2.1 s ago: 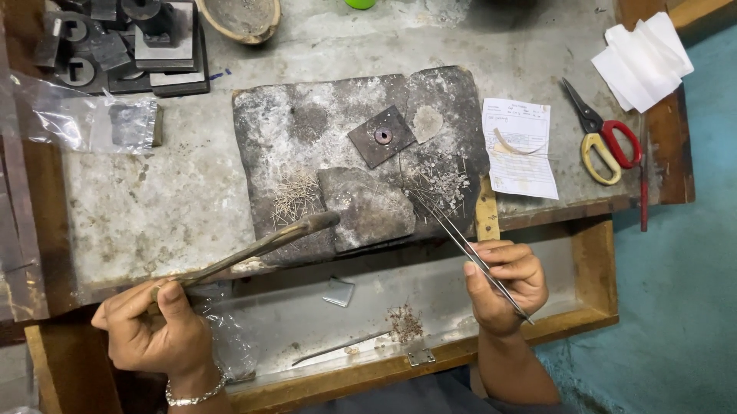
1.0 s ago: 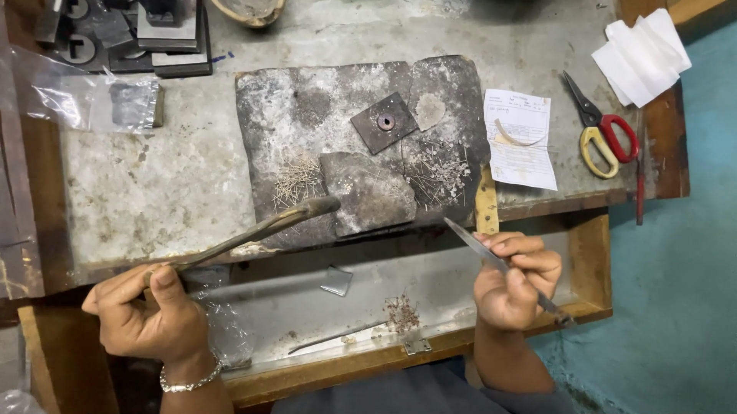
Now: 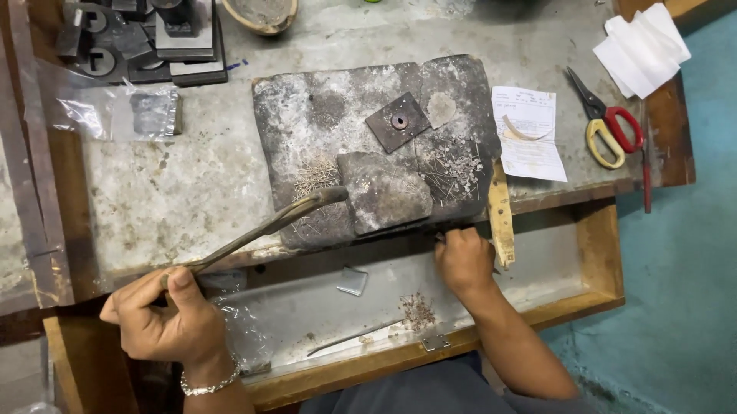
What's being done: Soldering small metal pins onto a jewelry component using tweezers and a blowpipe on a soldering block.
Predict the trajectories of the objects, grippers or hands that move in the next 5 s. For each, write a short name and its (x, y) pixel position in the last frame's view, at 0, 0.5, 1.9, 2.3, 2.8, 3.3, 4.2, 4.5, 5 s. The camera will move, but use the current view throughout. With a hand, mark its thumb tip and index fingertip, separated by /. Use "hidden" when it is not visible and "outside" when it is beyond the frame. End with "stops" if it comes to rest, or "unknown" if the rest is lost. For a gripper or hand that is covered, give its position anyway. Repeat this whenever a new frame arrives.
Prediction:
brass blowpipe torch: (253, 235) (251, 239) (251, 265) (242, 259) (254, 249) (266, 247) (275, 248) stops
long steel tweezers: (440, 237) (416, 291) (373, 306) (466, 267) (576, 157) (650, 222) (480, 249) (467, 245) (463, 244)
red lighter: hidden (420, 262) (382, 259) (469, 228) (527, 192) (569, 166) stops
left hand: (177, 267)/(173, 275) (176, 276)/(172, 282) (165, 307)/(162, 309) (152, 309)/(150, 308) (173, 292)/(167, 296) (191, 279)/(186, 291) (202, 273)/(194, 281) (202, 277)/(193, 285) (198, 279)/(191, 285)
right hand: (446, 242)/(450, 245) (426, 278)/(421, 245) (358, 260)/(377, 243) (449, 235)/(481, 205) (578, 168)/(589, 146) outside/(702, 188) (459, 248)/(487, 251) (448, 244)/(475, 250) (447, 244)/(472, 249)

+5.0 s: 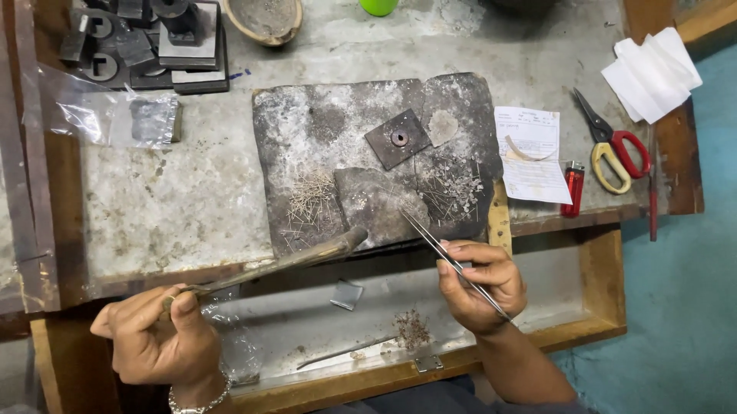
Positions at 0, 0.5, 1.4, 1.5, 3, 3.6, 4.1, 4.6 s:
brass blowpipe torch: (265, 268) (264, 267) (277, 257) stops
long steel tweezers: (458, 268) (453, 267) (446, 296) (442, 294) (451, 248) stops
left hand: (182, 294)/(177, 298) (185, 291)/(177, 298) (210, 279)/(193, 287) (213, 280)/(198, 287) (212, 275)/(201, 280) (209, 276)/(196, 282) stops
right hand: (442, 267)/(467, 274) (433, 262)/(459, 275) (432, 298)/(456, 304) (428, 297)/(450, 304) (445, 249)/(463, 253) stops

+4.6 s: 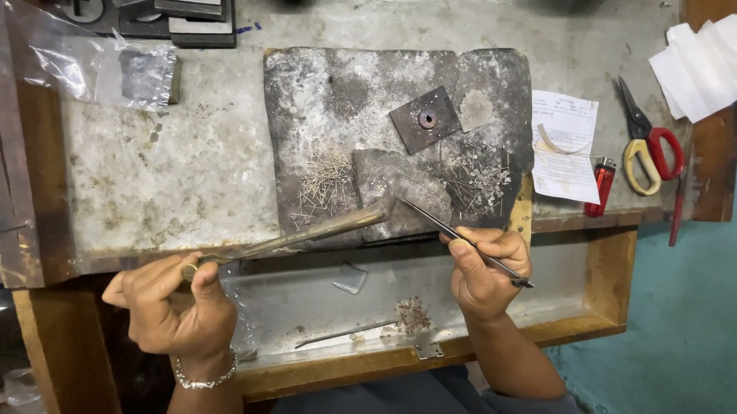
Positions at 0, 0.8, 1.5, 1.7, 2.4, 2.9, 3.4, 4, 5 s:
long steel tweezers: (466, 243) (466, 242) (475, 240) (492, 245) (492, 258) (485, 254) (480, 259) (472, 255) (484, 250)
left hand: (208, 265)/(194, 269) (209, 264)/(195, 266) (191, 269)/(174, 275) (193, 270)/(175, 277) (199, 263)/(182, 271) (203, 264)/(187, 269) (215, 264)/(198, 264) (211, 261)/(197, 265) (202, 275)/(189, 271)
right hand: (459, 244)/(481, 248) (460, 244)/(481, 247) (473, 242)/(494, 245) (486, 240)/(506, 243) (478, 257)/(505, 266) (471, 253)/(498, 263) (461, 254)/(488, 268) (463, 258)/(491, 267) (479, 247)/(503, 253)

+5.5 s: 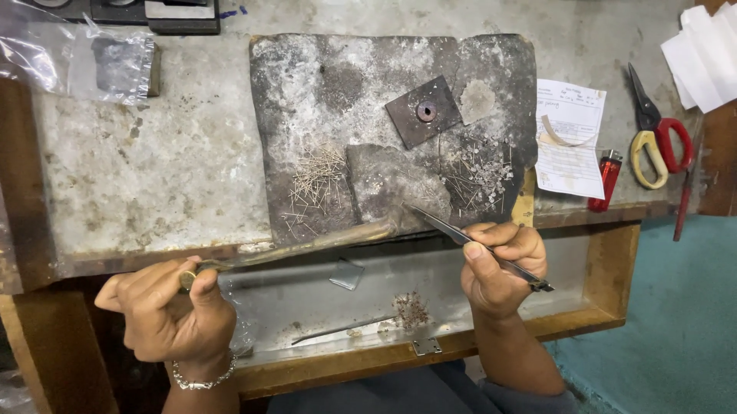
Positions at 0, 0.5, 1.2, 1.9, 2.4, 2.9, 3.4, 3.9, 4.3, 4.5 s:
brass blowpipe torch: (290, 251) (293, 247) (301, 250) (307, 247) (307, 246) (307, 247) (292, 243) (288, 248) (295, 249) (297, 247)
long steel tweezers: (478, 247) (479, 249) (490, 251) (489, 249) (490, 250) (490, 251) (493, 247) (508, 237) (496, 236) (494, 235)
left hand: (203, 269)/(189, 268) (210, 265)/(195, 265) (216, 270)/(201, 267) (228, 263)/(213, 263) (227, 263)/(213, 262) (226, 265)/(211, 263) (203, 268)/(184, 270) (200, 277)/(179, 277) (208, 271)/(195, 272) (214, 270)/(202, 271)
right hand: (471, 247)/(499, 252) (472, 247)/(500, 253) (486, 248)/(511, 256) (484, 248)/(511, 254) (485, 247)/(510, 253) (484, 247)/(510, 253) (494, 245)/(517, 249) (498, 225)/(521, 237) (494, 239)/(520, 237) (494, 236)/(519, 236)

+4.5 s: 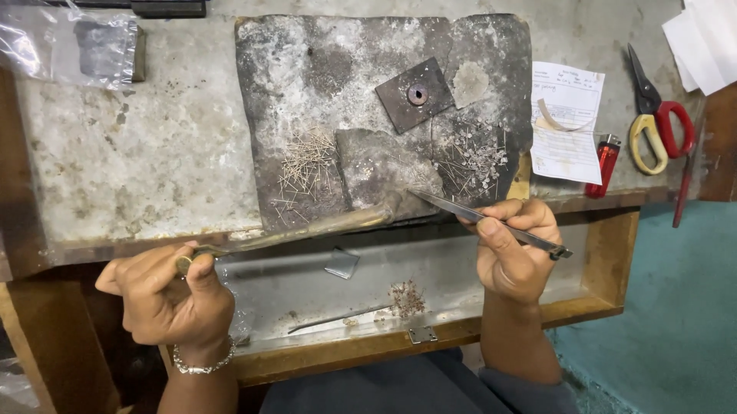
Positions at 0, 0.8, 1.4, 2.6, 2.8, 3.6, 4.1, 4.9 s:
brass blowpipe torch: (288, 235) (296, 238) (281, 235) (282, 237) (279, 237) (253, 237) (255, 239) (255, 229)
long steel tweezers: (488, 222) (487, 224) (487, 223) (483, 221) (482, 221) (449, 236) (492, 246) (513, 219)
left hand: (203, 257)/(193, 259) (208, 254)/(196, 252) (190, 257)/(173, 262) (192, 259)/(174, 264) (188, 259)/(171, 263) (152, 266)/(139, 274) (152, 265)/(141, 273) (160, 251)/(147, 265)
right hand: (488, 224)/(513, 223) (485, 226)/(511, 225) (487, 225)/(512, 225) (480, 223)/(504, 224) (481, 223)/(505, 223) (435, 245)/(465, 247) (492, 245)/(520, 249) (511, 207)/(531, 223)

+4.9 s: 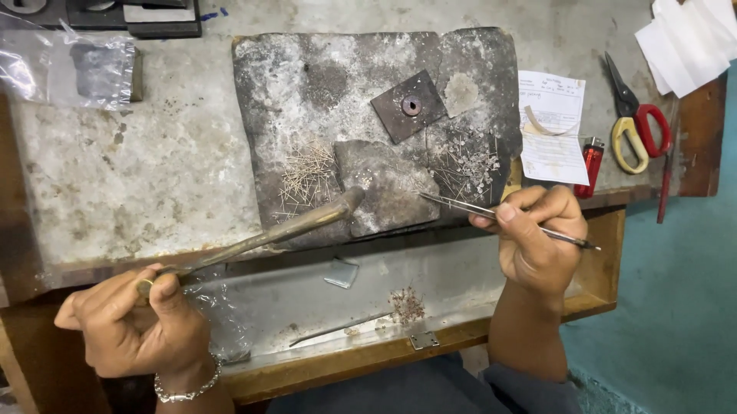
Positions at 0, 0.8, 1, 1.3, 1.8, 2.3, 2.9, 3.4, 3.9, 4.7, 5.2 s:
long steel tweezers: (508, 221) (467, 229) (461, 225) (454, 223) (454, 224) (453, 225) (453, 226) (454, 226) (467, 231) (481, 226) (487, 229)
left hand: (162, 268)/(148, 283) (159, 271)/(146, 282) (169, 270)/(154, 277) (171, 265)/(156, 274) (173, 265)/(158, 275) (174, 266)/(161, 274) (178, 267)/(162, 273) (177, 267)/(160, 273) (167, 276)/(153, 286) (174, 266)/(160, 281) (175, 267)/(158, 281)
right hand: (505, 209)/(526, 224) (462, 231)/(488, 230) (455, 226)/(480, 228) (450, 226)/(475, 227) (451, 229)/(474, 229) (451, 227)/(473, 228) (450, 227)/(473, 228) (451, 228)/(474, 228) (468, 231)/(494, 234) (478, 224)/(506, 227) (483, 232)/(509, 230)

